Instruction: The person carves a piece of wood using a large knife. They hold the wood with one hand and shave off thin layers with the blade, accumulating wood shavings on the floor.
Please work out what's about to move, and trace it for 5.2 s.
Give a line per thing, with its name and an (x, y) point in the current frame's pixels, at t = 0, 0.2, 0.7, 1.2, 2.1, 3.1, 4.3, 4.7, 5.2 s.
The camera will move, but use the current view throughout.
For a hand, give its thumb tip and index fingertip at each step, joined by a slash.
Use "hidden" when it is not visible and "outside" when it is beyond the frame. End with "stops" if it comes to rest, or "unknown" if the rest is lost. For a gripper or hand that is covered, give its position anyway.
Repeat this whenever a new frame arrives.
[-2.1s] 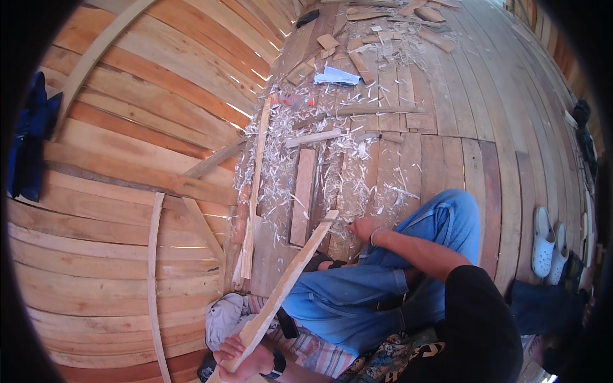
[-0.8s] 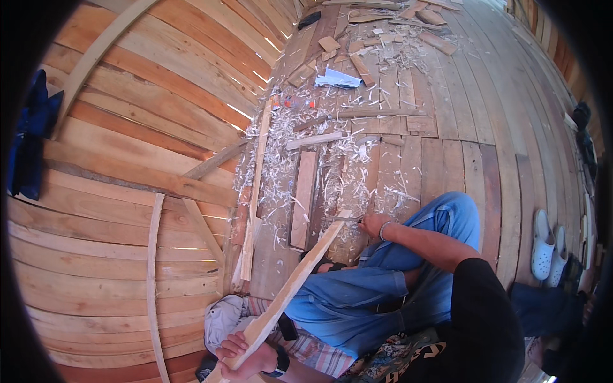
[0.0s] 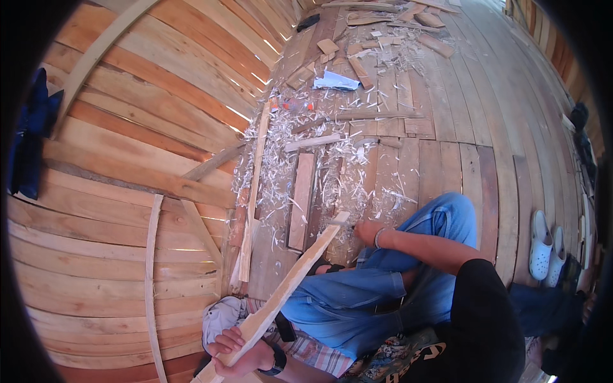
long carved wooden stick: (280, 298) (286, 293) (295, 298) stops
large knife: (346, 225) (367, 214) (353, 229) (350, 232) (356, 224) (352, 229) (351, 231) (362, 222) (360, 221)
left hand: (212, 356)/(228, 350) (214, 356)/(230, 350) (239, 376)/(249, 366) (244, 379)/(255, 368) (239, 376)/(251, 365) (237, 374)/(249, 363) (238, 377)/(250, 364) stops

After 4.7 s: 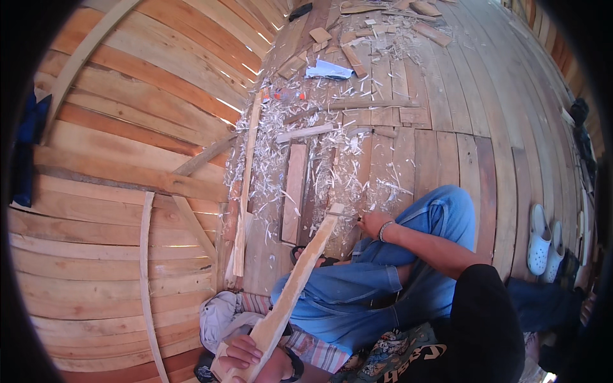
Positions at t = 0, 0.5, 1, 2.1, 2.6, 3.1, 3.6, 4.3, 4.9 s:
long carved wooden stick: (287, 297) (283, 299) (285, 296) (288, 297) (287, 299) (287, 297) (280, 297) (274, 292) (276, 291)
large knife: (351, 216) (349, 215) (343, 222) (334, 237) (329, 237) (333, 236) (329, 234) (328, 234) (344, 216)
left hand: (235, 381)/(245, 367) (233, 382)/(244, 367) (234, 381)/(243, 365) (236, 382)/(243, 367) (234, 379)/(246, 367) (233, 378)/(244, 366) (226, 372)/(238, 362) (218, 369)/(231, 359) (219, 369)/(232, 360)
right hand: (353, 230)/(364, 230) (350, 230)/(360, 229) (350, 229)/(360, 228) (346, 240)/(355, 239) (342, 237)/(353, 236) (347, 237)/(356, 235) (343, 235)/(352, 232) (344, 237)/(349, 229) (345, 230)/(350, 223)

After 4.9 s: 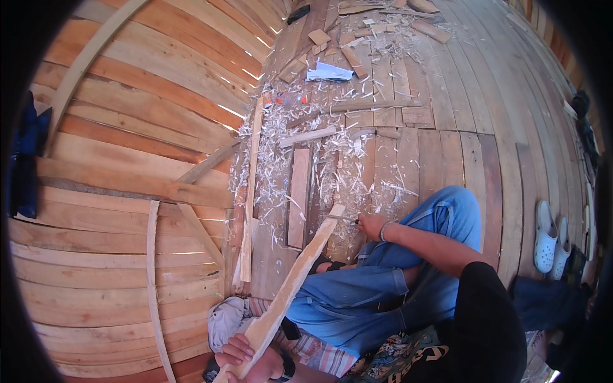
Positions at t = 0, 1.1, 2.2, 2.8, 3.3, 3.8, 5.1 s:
long carved wooden stick: (282, 299) (274, 298) (269, 291) (270, 292) (268, 292) (265, 289) (266, 296)
large knife: (349, 220) (330, 227) (342, 214) (345, 213) (350, 211) (341, 216) (331, 230)
left hand: (227, 376)/(239, 366) (216, 370)/(229, 363) (200, 353)/(215, 350) (200, 352)/(214, 348) (200, 351)/(214, 348) (196, 349)/(209, 345) (203, 355)/(217, 351)

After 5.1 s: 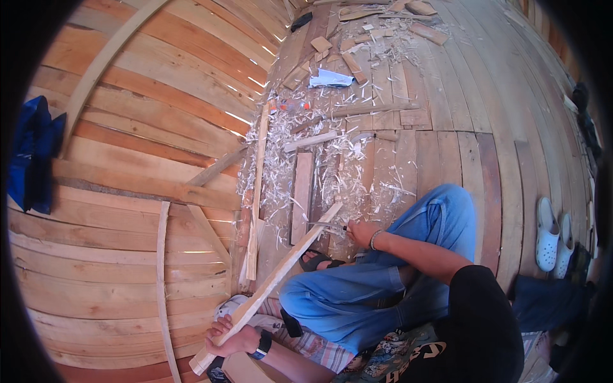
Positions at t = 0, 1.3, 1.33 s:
long carved wooden stick: (268, 284) (234, 292) (229, 294)
large knife: (336, 227) (348, 220) (345, 222)
left hand: (205, 337)/(218, 334) (200, 305)/(215, 305) (197, 303)/(211, 303)

